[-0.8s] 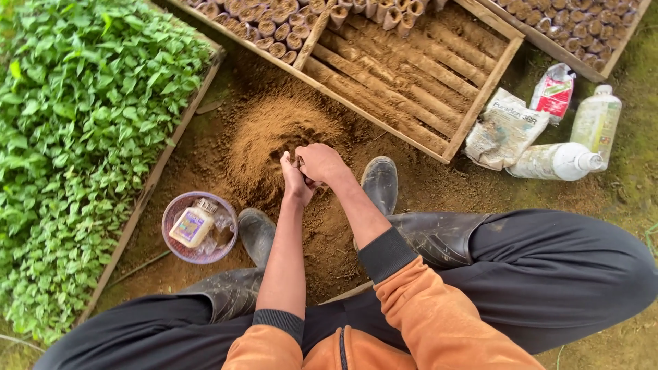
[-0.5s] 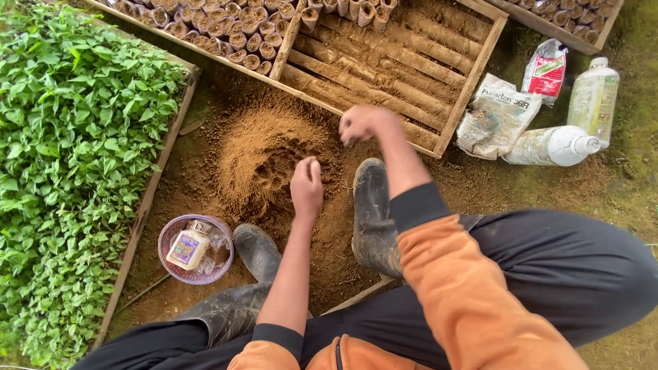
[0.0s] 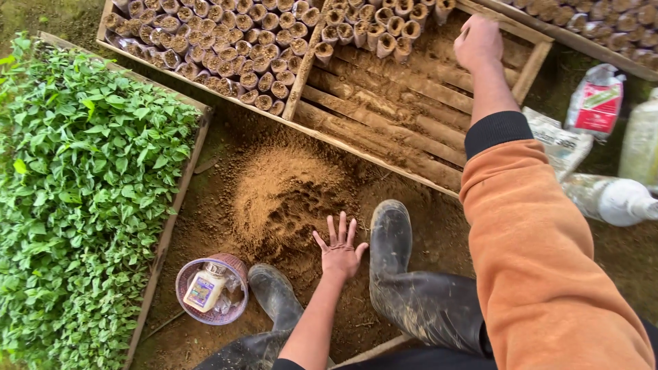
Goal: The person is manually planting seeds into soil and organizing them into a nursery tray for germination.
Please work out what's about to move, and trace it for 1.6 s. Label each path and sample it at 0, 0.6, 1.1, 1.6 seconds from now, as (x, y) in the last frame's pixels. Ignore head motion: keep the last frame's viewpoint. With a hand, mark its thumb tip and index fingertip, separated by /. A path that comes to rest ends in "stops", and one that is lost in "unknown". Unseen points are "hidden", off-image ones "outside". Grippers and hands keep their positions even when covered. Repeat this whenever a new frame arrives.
small soil-filled plastic seedling bag: (403, 116) (452, 23) (459, 29) (468, 37)
right hand: (469, 35)/(466, 33) (451, 29)/(460, 17) (442, 32)/(457, 13) (420, 94)/(440, 81)

